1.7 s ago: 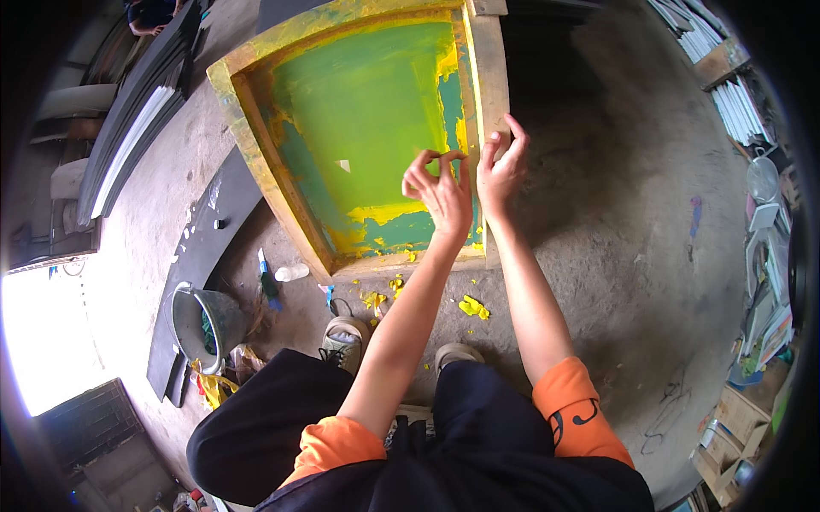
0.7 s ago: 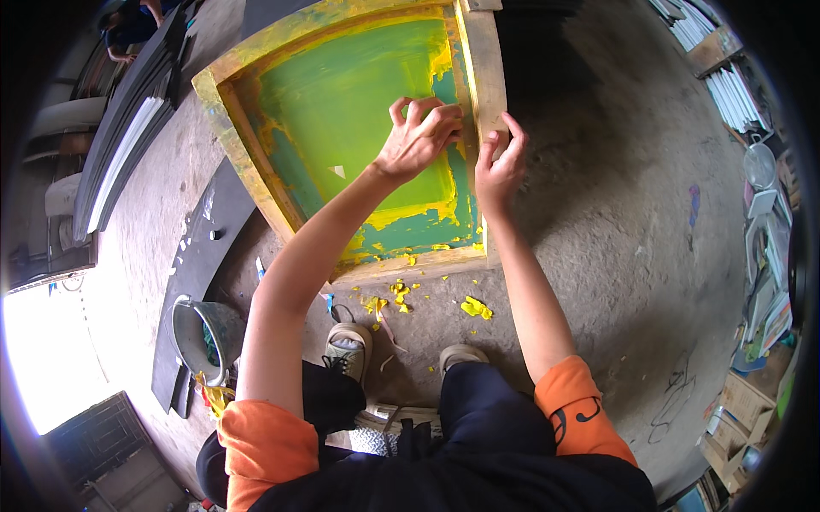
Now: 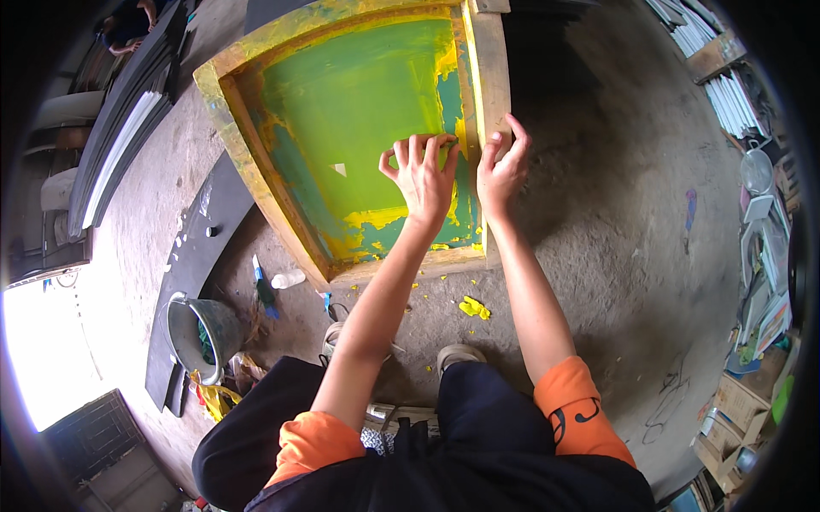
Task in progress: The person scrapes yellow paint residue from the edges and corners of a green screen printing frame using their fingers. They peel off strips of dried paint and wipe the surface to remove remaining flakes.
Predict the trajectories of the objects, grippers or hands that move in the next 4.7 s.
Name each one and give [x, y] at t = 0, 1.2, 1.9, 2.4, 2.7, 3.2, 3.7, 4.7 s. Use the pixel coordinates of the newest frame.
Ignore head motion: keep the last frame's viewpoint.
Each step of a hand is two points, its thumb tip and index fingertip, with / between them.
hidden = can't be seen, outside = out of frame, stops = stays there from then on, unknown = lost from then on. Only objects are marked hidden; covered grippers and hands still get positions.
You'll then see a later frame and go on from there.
left hand: [455, 147]/[446, 143] [458, 144]/[447, 143] [426, 203]/[422, 201] [330, 271]/[338, 261] [353, 232]/[361, 217] [437, 182]/[444, 133] stops
right hand: [497, 134]/[509, 117] [497, 130]/[507, 113] [495, 131]/[507, 115] [460, 139]/[474, 132] [467, 136]/[476, 137] [478, 130]/[480, 129] [481, 171]/[485, 168] [480, 147]/[488, 144]

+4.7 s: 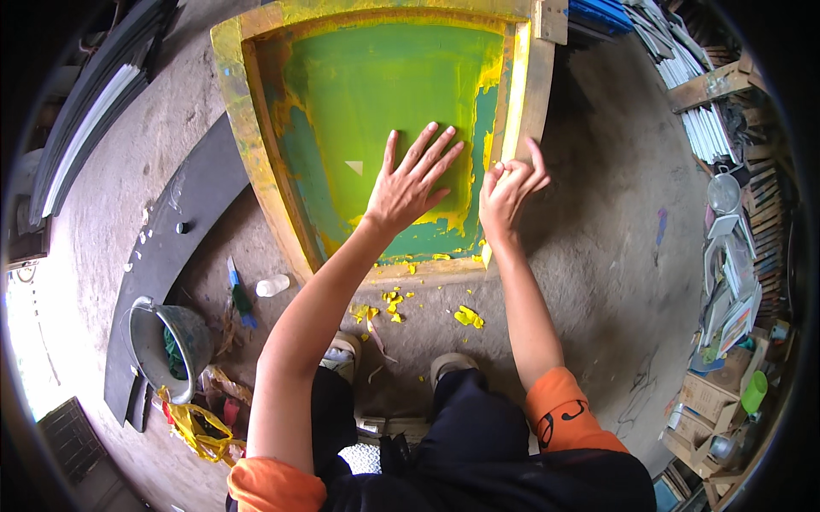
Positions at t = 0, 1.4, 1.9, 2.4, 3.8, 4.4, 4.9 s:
wooden screen printing frame with green mesh: [391, 128] [381, 128] [384, 127] [382, 131] [383, 144] stops
left hand: [448, 195]/[462, 144] [468, 196]/[488, 178] [485, 165]/[490, 154] [481, 220]/[481, 211] [474, 245]/[479, 235] [416, 308]/[412, 301] [480, 236]/[483, 224]
right hand: [498, 164]/[509, 162] [508, 207]/[522, 194] stops

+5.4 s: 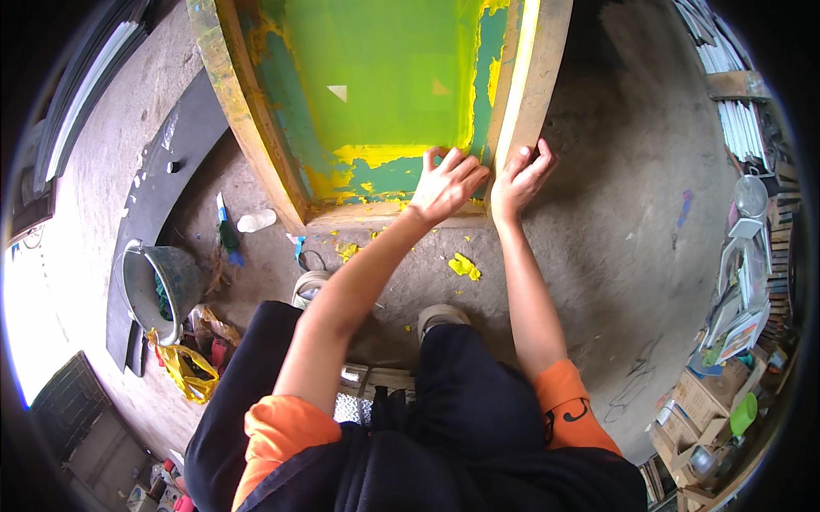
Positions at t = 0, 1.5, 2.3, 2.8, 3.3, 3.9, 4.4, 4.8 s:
wooden screen printing frame with green mesh: [382, 72] [413, 78] [410, 76] [406, 80] [412, 79] [386, 69] [403, 58] [430, 30]
left hand: [480, 184]/[483, 175] [339, 233]/[336, 222] [327, 247]/[318, 230] [325, 240]/[316, 226] [327, 239]/[319, 226] [275, 137]/[263, 128] [267, 132]/[275, 134] [263, 118]/[265, 114]
right hand: [524, 147]/[538, 140] [384, 236]/[385, 214] [353, 206]/[325, 196] [349, 220]/[325, 209] [356, 218]/[334, 208] [363, 227]/[337, 210] [461, 214]/[460, 197] [449, 182]/[468, 173]

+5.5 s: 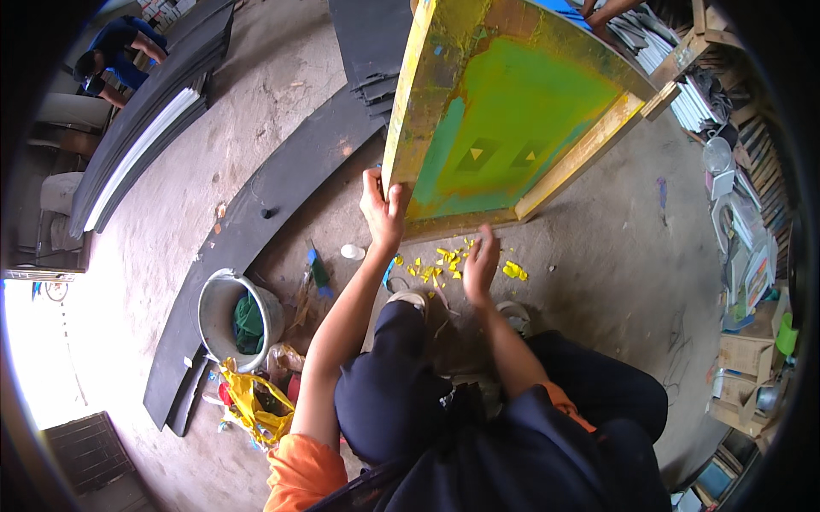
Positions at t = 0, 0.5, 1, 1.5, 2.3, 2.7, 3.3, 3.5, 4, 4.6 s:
wooden screen printing frame with green mesh: [507, 123] [515, 123] [513, 119] [498, 117] [496, 114] [492, 114] [493, 113] [495, 110] [489, 109] [499, 110]
left hand: [400, 182]/[386, 180] [411, 178]/[394, 175] [408, 173]/[392, 174] [391, 181]/[383, 179] [389, 173]/[383, 175] [387, 172]/[378, 174] [388, 172]/[382, 174] [389, 167]/[384, 170] [386, 163]/[384, 167] [404, 162]/[392, 166]
right hand: [474, 239]/[485, 226] [480, 226]/[493, 213] [505, 220]/[517, 207] [514, 212]/[519, 211] [506, 204]/[509, 205] [506, 241]/[504, 241] [508, 207]/[511, 205] [507, 207]/[510, 205] [482, 252]/[483, 253] [523, 216]/[528, 206]

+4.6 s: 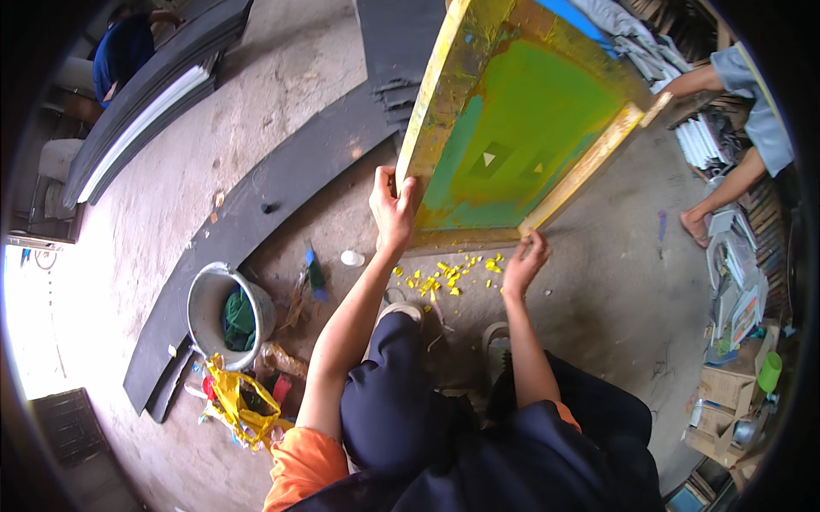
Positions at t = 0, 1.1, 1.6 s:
wooden screen printing frame with green mesh: [515, 131] [601, 136] [525, 138]
left hand: [414, 175]/[400, 177] [574, 176]/[553, 78] [474, 196]/[485, 170]
right hand: [524, 238]/[531, 228] [759, 191]/[704, 132] [637, 213]/[617, 187]

